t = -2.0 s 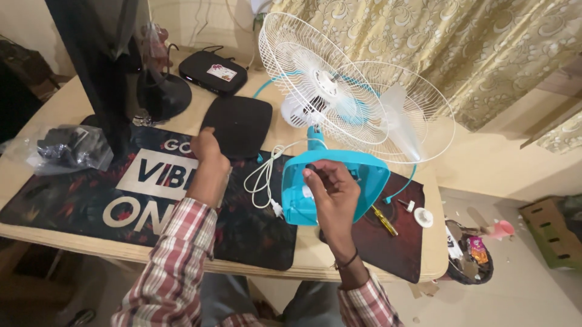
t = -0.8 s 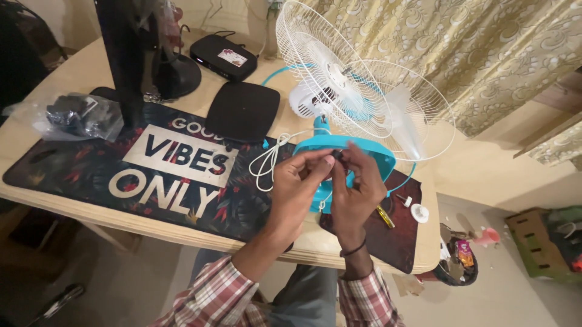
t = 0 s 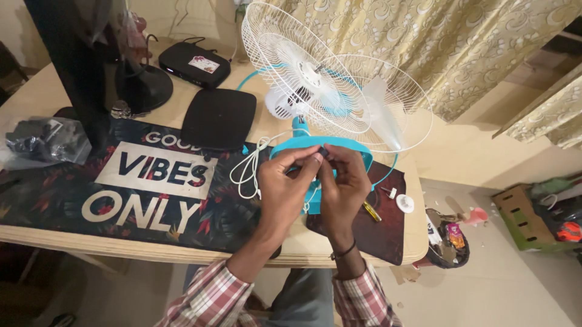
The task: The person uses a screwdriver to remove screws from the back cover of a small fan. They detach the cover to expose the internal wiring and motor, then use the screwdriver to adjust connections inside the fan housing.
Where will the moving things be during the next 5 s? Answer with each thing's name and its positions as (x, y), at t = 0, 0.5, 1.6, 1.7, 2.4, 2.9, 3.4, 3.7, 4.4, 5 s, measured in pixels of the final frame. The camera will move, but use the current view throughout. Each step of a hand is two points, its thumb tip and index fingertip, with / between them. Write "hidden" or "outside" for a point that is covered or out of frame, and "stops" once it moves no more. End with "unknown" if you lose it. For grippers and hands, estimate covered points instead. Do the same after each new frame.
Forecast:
teal table fan with white grille: (302, 130) (302, 130) (302, 130) (302, 130) (302, 130) (302, 130) (302, 130) (302, 130) (322, 146) (322, 138)
yellow screwdriver: (371, 211) (371, 211) (371, 211) (371, 211) (371, 211) (371, 211) (371, 211) (371, 211) (370, 207) (382, 202)
small black rubber foot: (323, 152) (321, 149) hidden hidden (183, 183) (176, 176) hidden hidden hidden hidden
left hand: (317, 159)/(318, 148) (315, 152)/(319, 143) (207, 173)/(201, 163) (197, 175)/(191, 167) (191, 187)/(187, 171) (183, 177)/(180, 156) (189, 155)/(179, 138) (269, 170)/(255, 141) (311, 174)/(305, 151) (316, 143)/(307, 129)
right hand: (320, 158)/(329, 147) (323, 161)/(327, 149) (287, 195)/(290, 183) (257, 203)/(259, 192) (218, 194)/(217, 185) (207, 183)/(208, 162) (238, 206)/(236, 195) (364, 207)/(361, 200) (367, 217)/(377, 208) (387, 212)/(389, 205)

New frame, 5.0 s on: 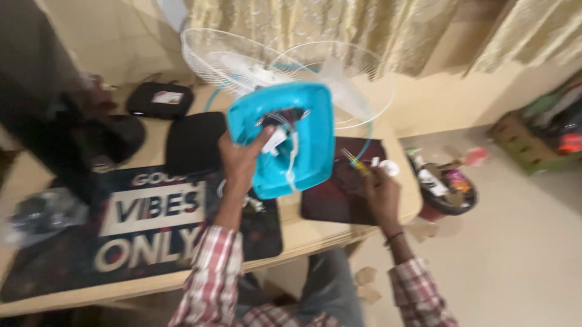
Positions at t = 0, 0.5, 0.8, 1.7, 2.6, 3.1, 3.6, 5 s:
teal table fan with white grille: (277, 123) (281, 113) (280, 105) (281, 111) stops
yellow screwdriver: (360, 166) (371, 145) (369, 134) (285, 127) (282, 126) (281, 127) (274, 130) (271, 122)
left hand: (272, 130)/(261, 119) (268, 113)/(264, 104) (266, 106)/(261, 98) (265, 111)/(260, 102) (265, 113)/(261, 105) (265, 113)/(261, 103) stops
right hand: (368, 175)/(369, 168) (378, 155)/(381, 147) (377, 144)/(374, 131) (291, 134)/(293, 122) (290, 133)/(292, 124) (288, 135)/(289, 124) (283, 144)/(282, 130) (295, 143)/(278, 121)

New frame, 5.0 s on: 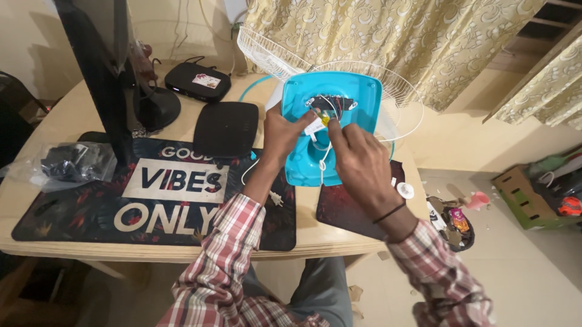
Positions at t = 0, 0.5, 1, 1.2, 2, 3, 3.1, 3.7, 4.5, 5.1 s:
yellow screwdriver: (326, 119) (339, 120) (330, 120) (331, 120) (338, 125) (333, 123) (340, 129) (335, 127) (338, 130) (340, 133)
left hand: (315, 113)/(309, 101) (320, 113)/(310, 102) (320, 116)/(312, 104) (322, 118)/(314, 107) (324, 118)/(314, 104) (323, 120)/(314, 111) stops
right hand: (342, 143)/(332, 119) (353, 144)/(334, 118) (345, 137)/(335, 118) (340, 133)/(339, 122) (353, 146)/(341, 118) (344, 143)/(339, 126) (347, 138)/(345, 125) (343, 149)/(338, 128) (345, 147)/(341, 129) (344, 147)/(346, 132)

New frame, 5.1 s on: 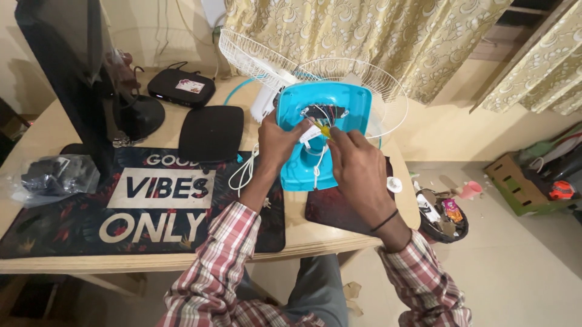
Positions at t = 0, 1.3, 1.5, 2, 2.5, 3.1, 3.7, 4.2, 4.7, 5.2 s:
yellow screwdriver: (326, 132) (337, 141) (334, 140) (329, 135) (328, 133) (325, 127) (320, 123) (323, 126) (329, 127) (334, 122)
right hand: (331, 146)/(332, 130) (344, 153)/(347, 139) (343, 153)/(344, 139) (340, 149)/(340, 133) (340, 154)/(335, 134) (348, 154)/(332, 130) (347, 144)/(329, 128) (342, 148)/(333, 124) (335, 136)/(336, 123) (342, 140)/(327, 120)

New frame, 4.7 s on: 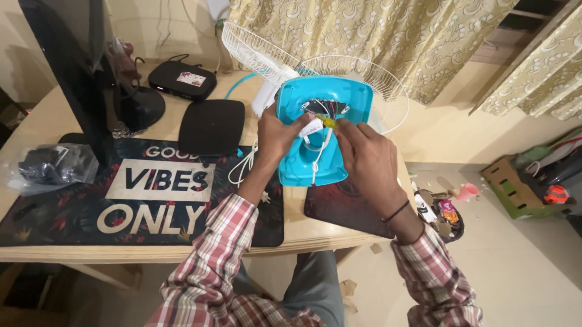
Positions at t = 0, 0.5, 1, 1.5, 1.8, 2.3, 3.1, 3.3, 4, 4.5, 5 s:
yellow screwdriver: (330, 123) (335, 118) (342, 117) (326, 116) (324, 118) (328, 124) (340, 135) (342, 129) (327, 126) (328, 125) (333, 128)
right hand: (336, 133)/(338, 120) (342, 136)/(328, 116) (339, 135)/(326, 111) (345, 133)/(333, 113) (345, 138)/(331, 125) (348, 145)/(337, 118) (345, 144)/(330, 122) (341, 144)/(334, 121) (343, 146)/(336, 122) (347, 146)/(334, 125) (343, 135)/(338, 121)

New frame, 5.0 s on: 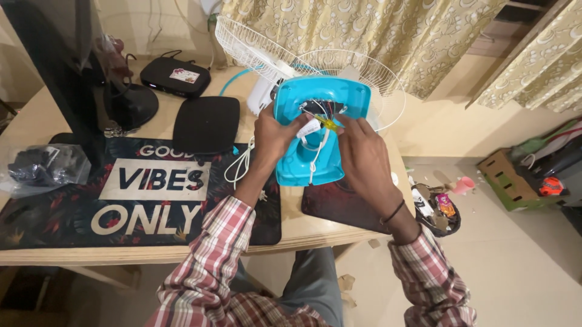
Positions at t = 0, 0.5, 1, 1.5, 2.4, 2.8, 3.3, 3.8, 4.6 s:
right hand: (340, 132)/(335, 117) (342, 135)/(336, 119) (335, 146)/(327, 121) (335, 138)/(333, 123) (341, 137)/(334, 120) (340, 140)/(335, 120) (335, 144)/(324, 122) (334, 142)/(333, 127) (343, 143)/(343, 131)

